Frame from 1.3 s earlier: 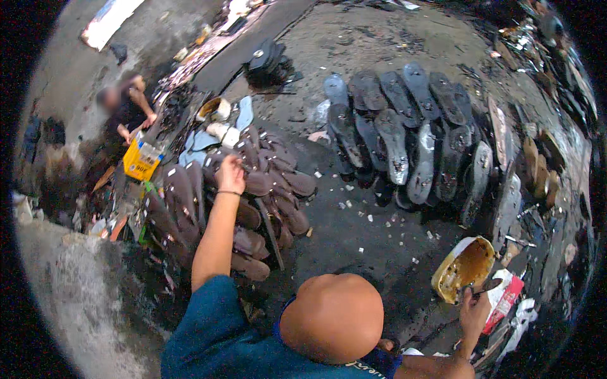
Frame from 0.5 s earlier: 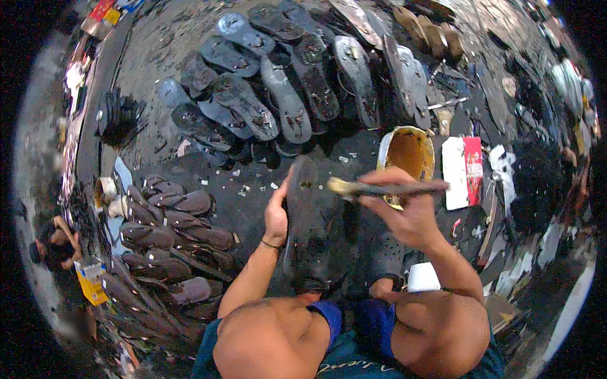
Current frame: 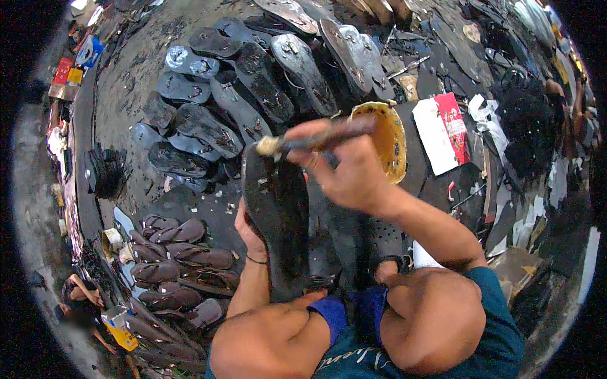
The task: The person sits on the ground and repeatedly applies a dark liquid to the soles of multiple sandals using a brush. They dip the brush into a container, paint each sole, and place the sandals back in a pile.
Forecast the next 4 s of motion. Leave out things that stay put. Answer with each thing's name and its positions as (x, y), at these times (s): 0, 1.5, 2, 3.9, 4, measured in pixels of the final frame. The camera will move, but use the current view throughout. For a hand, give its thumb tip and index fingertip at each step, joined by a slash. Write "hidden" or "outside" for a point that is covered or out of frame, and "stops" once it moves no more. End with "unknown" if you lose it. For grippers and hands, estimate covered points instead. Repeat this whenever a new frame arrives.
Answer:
wooden-handled brush: (318, 138) (324, 187) (314, 241) (427, 154) (431, 153)
dark brown flip-flop sandal: (277, 218) (267, 172) (242, 158) (220, 113) (220, 113)
dark brown flip-flop sandal: hidden hidden hidden (151, 326) (153, 309)
left hand: (240, 192)/(268, 166) (250, 180)/(271, 168) (231, 174)/(254, 160) (170, 345)/(159, 337) (184, 330)/(172, 320)
right hand: (305, 161)/(298, 144) (328, 191)/(323, 174) (312, 251)/(283, 233) (420, 165)/(422, 159) (418, 168)/(422, 161)

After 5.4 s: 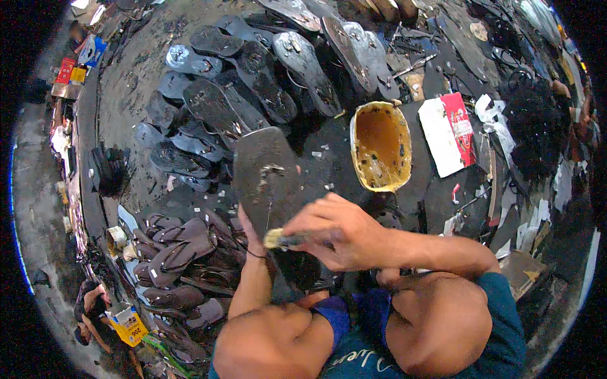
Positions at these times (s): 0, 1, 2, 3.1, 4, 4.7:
wooden-handled brush: (305, 238) (423, 205) (292, 225) (399, 158) (392, 180) (319, 170)
dark brown flip-flop sandal: (269, 188) (261, 234) (283, 140) (169, 80) stops
dark brown flip-flop sandal: hidden hidden hidden (266, 241) (292, 226) (270, 199)
left hand: (245, 193)/(273, 173) (249, 244)/(270, 236) (249, 174)/(273, 165) (192, 143)/(199, 141) (297, 227)/(296, 206) (235, 189)/(258, 167)
right hand: (300, 229)/(289, 215) (413, 199)/(418, 190) (295, 237)/(271, 227) (378, 171)/(380, 161) (378, 198)/(374, 187) (307, 194)/(301, 176)

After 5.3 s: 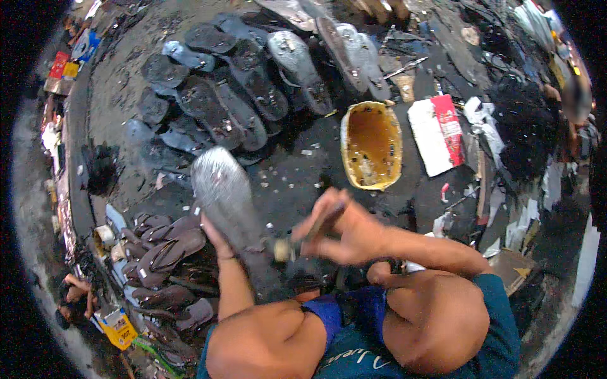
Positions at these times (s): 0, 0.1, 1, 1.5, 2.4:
wooden-handled brush: (311, 230) (373, 135) (287, 134) (306, 295) (375, 188)
dark brown flip-flop sandal: (229, 206) (244, 248) (271, 165) (245, 157) (189, 45)
left hand: (203, 205)/(220, 188) (206, 225)/(223, 211) (240, 175)/(265, 163) (222, 172)/(245, 158) (173, 68)/(187, 57)
right hand: (317, 236)/(310, 223) (352, 164)/(351, 153) (278, 187)/(263, 165) (296, 264)/(269, 258) (348, 202)/(348, 188)

